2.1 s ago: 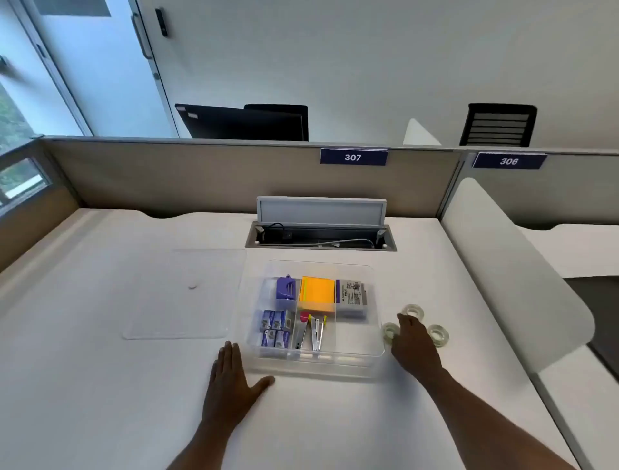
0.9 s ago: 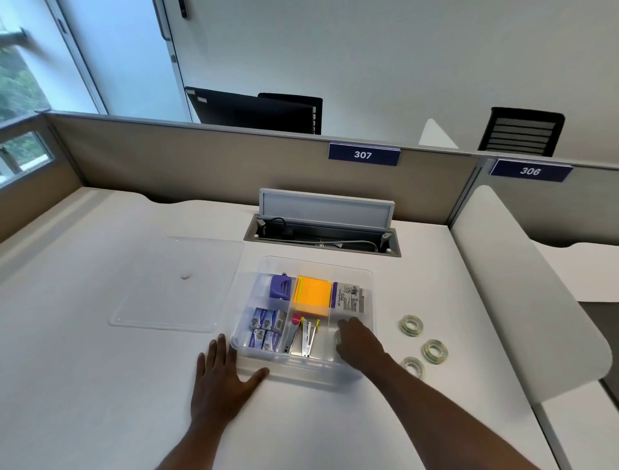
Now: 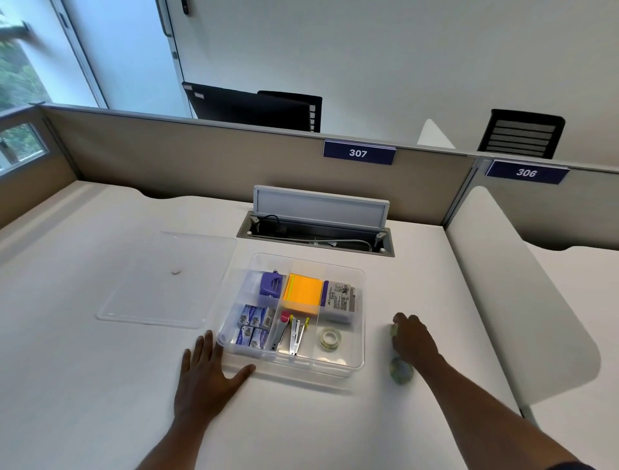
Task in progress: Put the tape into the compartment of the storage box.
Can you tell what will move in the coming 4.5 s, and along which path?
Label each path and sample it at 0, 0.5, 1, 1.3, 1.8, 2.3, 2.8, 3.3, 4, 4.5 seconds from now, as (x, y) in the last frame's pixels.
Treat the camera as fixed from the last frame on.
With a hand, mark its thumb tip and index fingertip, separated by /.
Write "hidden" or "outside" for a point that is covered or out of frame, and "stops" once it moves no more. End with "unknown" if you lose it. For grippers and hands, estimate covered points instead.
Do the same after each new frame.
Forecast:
clear tape roll: (396, 330) (343, 306) (343, 344) (343, 344) (343, 344) (343, 344) (343, 344) (343, 344) hidden hidden
clear tape roll: (424, 352) (424, 352) (424, 352) (415, 347) (401, 340) (340, 327) (329, 354) (329, 354) (329, 354) hidden
clear tape roll: (400, 370) (400, 370) (400, 370) (400, 370) (400, 370) (392, 365) (384, 360) (376, 355) (336, 320) hidden
right hand: (398, 331)/(398, 320) (344, 320)/(339, 302) (345, 328)/(332, 313) (396, 319)/(400, 312) (403, 344)/(401, 334) (339, 335)/(331, 317) (388, 330)/(388, 318) (395, 366)/(387, 359) (338, 324)/(340, 306) (330, 326)/(331, 327)

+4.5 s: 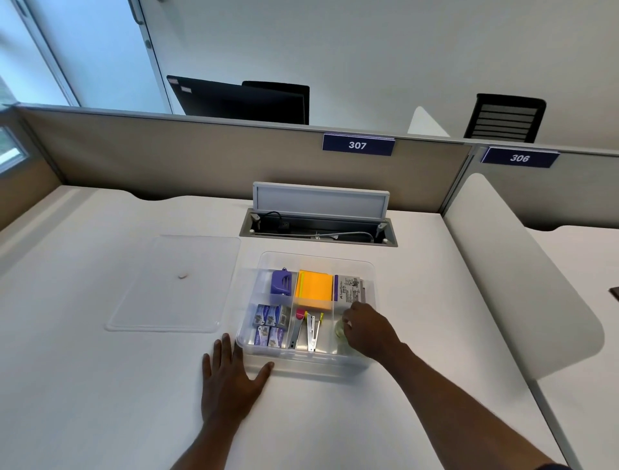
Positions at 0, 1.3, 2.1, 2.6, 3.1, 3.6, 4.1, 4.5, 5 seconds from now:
right hand: (347, 321)/(347, 321) (354, 344)/(347, 336) (355, 345)/(353, 338) (357, 328)/(356, 321) (353, 320)/(357, 314) (340, 324)/(342, 317) (336, 329)/(342, 321) (335, 328)/(340, 324) (341, 327)/(342, 317)

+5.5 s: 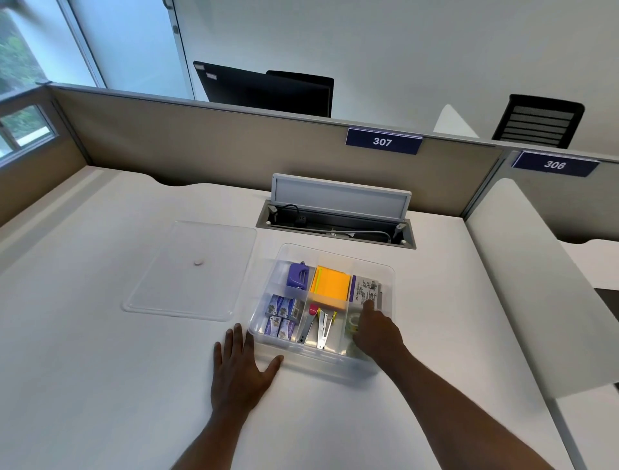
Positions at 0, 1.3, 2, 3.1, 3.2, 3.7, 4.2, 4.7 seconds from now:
right hand: (358, 326)/(368, 303) (351, 334)/(356, 327) (349, 325)/(364, 320) (350, 328)/(361, 316) (349, 327)/(362, 315) (347, 326)/(362, 317) (348, 344)/(359, 332) (345, 347)/(369, 315)

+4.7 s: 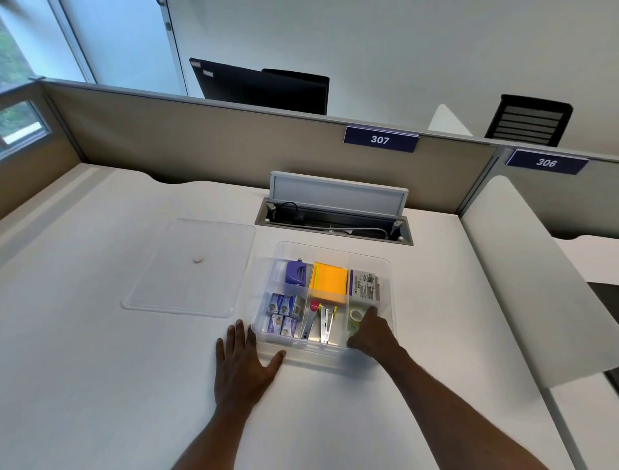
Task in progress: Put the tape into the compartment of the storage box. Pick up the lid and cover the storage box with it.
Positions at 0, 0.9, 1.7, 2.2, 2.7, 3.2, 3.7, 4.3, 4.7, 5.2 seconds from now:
clear plastic lid: (195, 266) (195, 266) (195, 266) (195, 266) (195, 266) (192, 264) (191, 271) (266, 149) (319, 209) (329, 272)
left hand: (281, 351)/(251, 327) (281, 351)/(250, 326) (280, 351)/(249, 328) (240, 337)/(229, 320) (195, 301)/(192, 290) (149, 291)/(148, 291) (130, 287)/(127, 299) (202, 194)/(201, 192) (269, 230)/(271, 216) (266, 258)/(269, 266)
right hand: (347, 341)/(369, 310) (366, 334)/(375, 321) (369, 330)/(373, 327) (343, 277)/(337, 283) (248, 262)/(257, 280) (229, 276)/(235, 288) (234, 276)/(229, 276) (329, 180)/(308, 194) (376, 213)/(368, 215) (384, 276)/(386, 273)

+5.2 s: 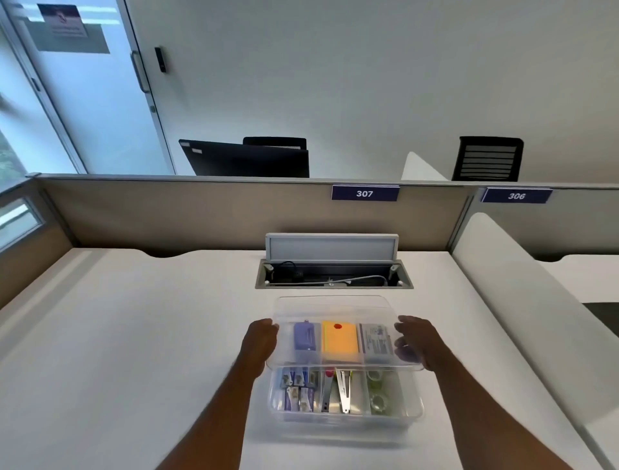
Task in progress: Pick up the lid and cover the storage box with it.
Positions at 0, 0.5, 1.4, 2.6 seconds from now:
clear plastic lid: (339, 330) (344, 348) (343, 358) (342, 360)
left hand: (275, 327)/(279, 335) (282, 348)/(277, 336) (282, 355)/(274, 341) (281, 314)/(281, 309)
right hand: (396, 329)/(396, 325) (403, 345)/(405, 345) (411, 364)/(412, 350) (391, 318)/(390, 302)

